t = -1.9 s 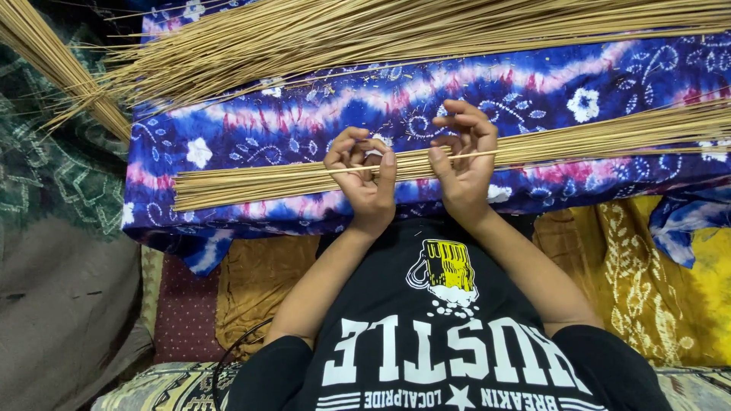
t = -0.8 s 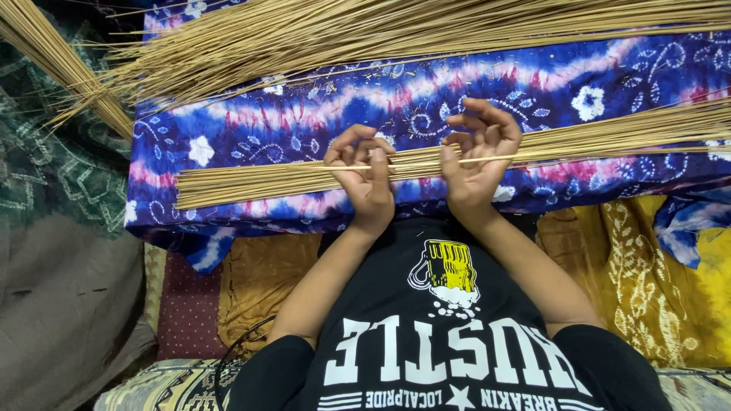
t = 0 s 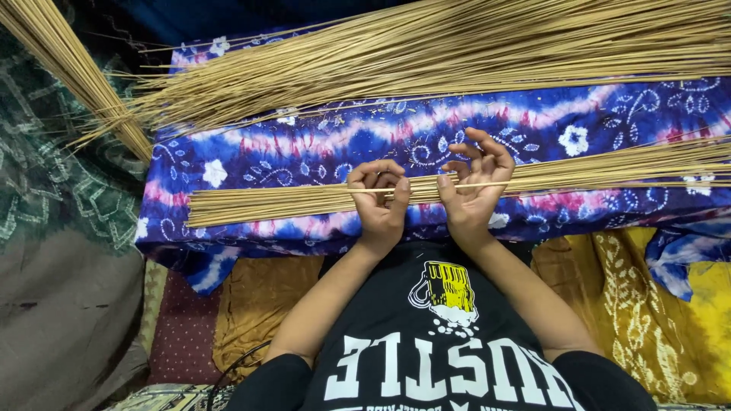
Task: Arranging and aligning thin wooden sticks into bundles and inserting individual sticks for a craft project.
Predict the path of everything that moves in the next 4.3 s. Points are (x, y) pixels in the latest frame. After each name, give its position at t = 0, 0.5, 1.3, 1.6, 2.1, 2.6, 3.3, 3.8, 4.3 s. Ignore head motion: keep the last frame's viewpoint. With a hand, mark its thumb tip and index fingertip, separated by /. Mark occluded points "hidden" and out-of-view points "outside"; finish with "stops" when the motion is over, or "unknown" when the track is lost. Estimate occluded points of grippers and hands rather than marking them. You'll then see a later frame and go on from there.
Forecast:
thin wooden stick: (537, 183) (537, 175) (536, 176) (535, 176) (533, 174) (529, 173) (513, 175) (440, 182) (351, 187)
left hand: (404, 178)/(373, 167) (399, 183)/(386, 173) (388, 175)/(399, 195) (394, 176)/(401, 187) (392, 178)/(374, 183) (398, 178)/(355, 174) (382, 173)/(335, 168) (364, 172)/(316, 170) (364, 170)/(322, 162)
right hand: (438, 175)/(488, 145) (433, 176)/(471, 149) (446, 174)/(466, 154) (445, 174)/(466, 155) (448, 175)/(481, 157) (443, 172)/(484, 152) (438, 171)/(470, 151) (442, 170)/(475, 149) (439, 167)/(467, 147)

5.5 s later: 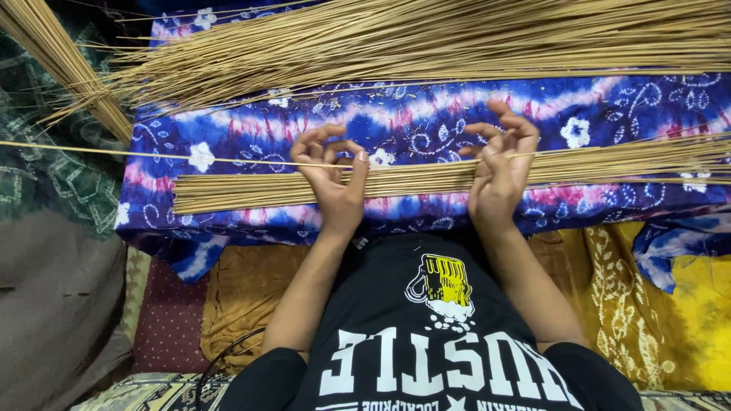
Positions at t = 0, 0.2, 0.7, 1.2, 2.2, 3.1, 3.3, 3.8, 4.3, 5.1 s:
thin wooden stick: (280, 163) (277, 159) (299, 168) (329, 167) (362, 163) (370, 156) (368, 165) (367, 159) (423, 155) (505, 152)
left hand: (370, 152)/(323, 135) (405, 164)/(358, 138) (373, 156)/(322, 137) (378, 156)/(332, 142) (379, 152)/(331, 142) (377, 143)/(331, 138) (397, 153)/(353, 147) (383, 147)/(338, 142) (363, 141)/(322, 141) (364, 155)/(328, 157)
right hand: (481, 148)/(501, 123) (449, 160)/(467, 134) (478, 149)/(501, 125) (469, 148)/(497, 125) (474, 144)/(507, 118) (484, 144)/(518, 118) (468, 147)/(499, 123) (477, 142)/(511, 119) (490, 138)/(523, 117) (476, 140)/(512, 117)

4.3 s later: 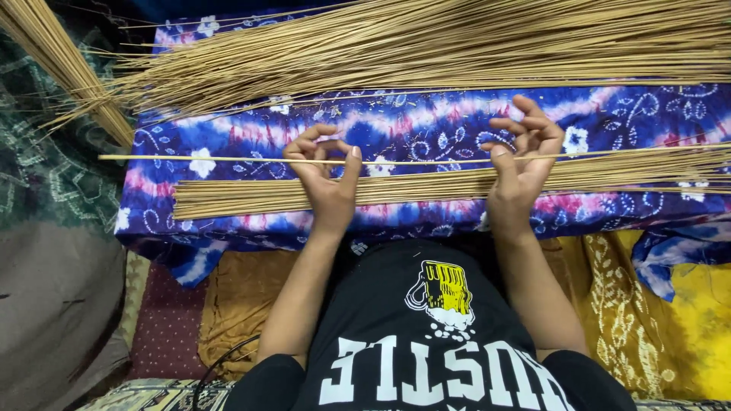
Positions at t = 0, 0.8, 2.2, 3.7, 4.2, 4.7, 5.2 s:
thin wooden stick: (423, 162) (504, 160) (524, 160) (523, 177) (528, 213) (508, 208) (491, 202)
left hand: (362, 148)/(322, 148) (363, 162)/(328, 163) (384, 169)/(373, 170) (392, 184)/(390, 202) (410, 201)/(404, 231) (407, 199)/(399, 232) (408, 190)/(401, 233)
right hand: (488, 145)/(522, 125) (475, 148)/(511, 125) (447, 159)/(456, 158) (473, 183)/(468, 185) (465, 205)/(464, 214) (444, 191)/(451, 226) (471, 186)/(465, 225)

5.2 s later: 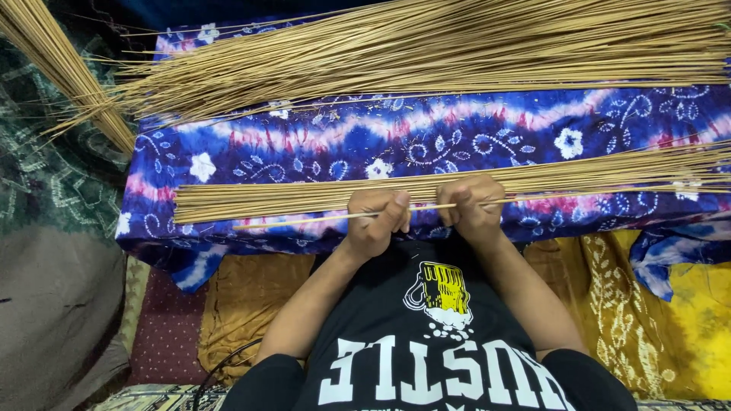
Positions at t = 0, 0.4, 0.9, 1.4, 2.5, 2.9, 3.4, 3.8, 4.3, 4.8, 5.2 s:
thin wooden stick: (485, 202) (487, 192) (466, 193) (481, 187) (474, 198) (447, 178) (432, 188) (431, 180) (416, 189) (376, 185) (385, 193)
left hand: (404, 192)/(397, 234) (370, 166)/(376, 206) (364, 171)/(379, 204) (346, 173)/(360, 204) (383, 186)/(371, 220) (352, 185)/(340, 217) (397, 185)/(400, 200) (391, 182)/(395, 182) (406, 192)/(401, 191) (369, 190)/(362, 191) (400, 197)/(392, 197)
right hand: (465, 187)/(460, 226) (472, 184)/(456, 208) (471, 178)/(460, 213) (456, 177)/(455, 216) (451, 185)/(455, 218) (458, 167)/(458, 186) (431, 179)/(434, 195) (439, 175)/(440, 177) (419, 186)/(423, 190) (455, 170)/(455, 180) (444, 186)/(447, 193)

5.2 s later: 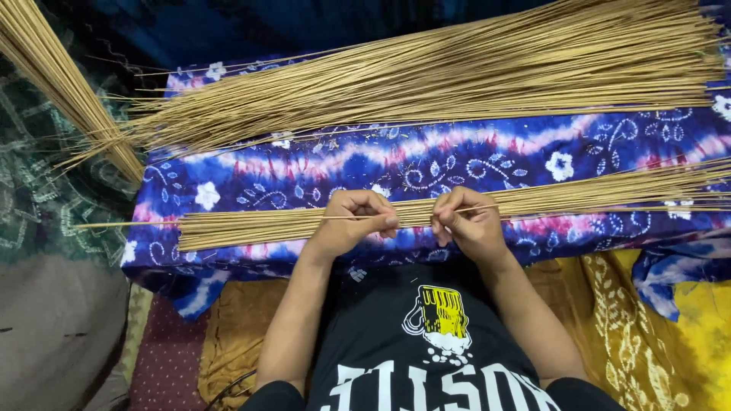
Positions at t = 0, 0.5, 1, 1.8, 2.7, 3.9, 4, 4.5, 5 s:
thin wooden stick: (383, 216) (330, 214) (325, 212) (320, 213) (317, 213) (330, 208) (330, 207) (338, 214) (354, 213)
left hand: (397, 220)/(389, 220) (366, 214)/(359, 215) (379, 211)/(373, 213) (382, 215)/(374, 216) (386, 215)/(384, 215) (369, 208)/(361, 211) (370, 210)/(363, 212) (382, 217)/(374, 218) (384, 213)/(377, 216)
right hand: (440, 209)/(443, 215) (475, 187)/(473, 196) (471, 188)/(469, 195) (481, 191)/(477, 197) (470, 195)/(470, 201) (556, 172)/(524, 182) (540, 175)/(508, 186) (520, 183)/(493, 194) (528, 185)/(500, 194)

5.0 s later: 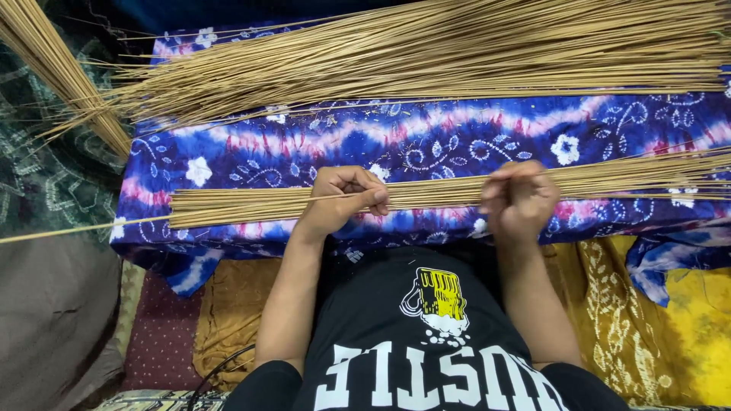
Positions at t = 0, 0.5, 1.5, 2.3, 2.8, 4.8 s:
thin wooden stick: (354, 194) (396, 187) (472, 186) (478, 185) (486, 192) (377, 193)
left hand: (385, 194)/(378, 197) (379, 196)/(371, 197) (371, 199)/(362, 197) (363, 202)/(356, 201) (371, 210)/(364, 204) (322, 193)/(319, 195)
right hand: (535, 168)/(505, 177) (553, 165)/(518, 174) (533, 181)/(500, 184) (508, 183)/(492, 185) (480, 201)/(459, 200) unknown

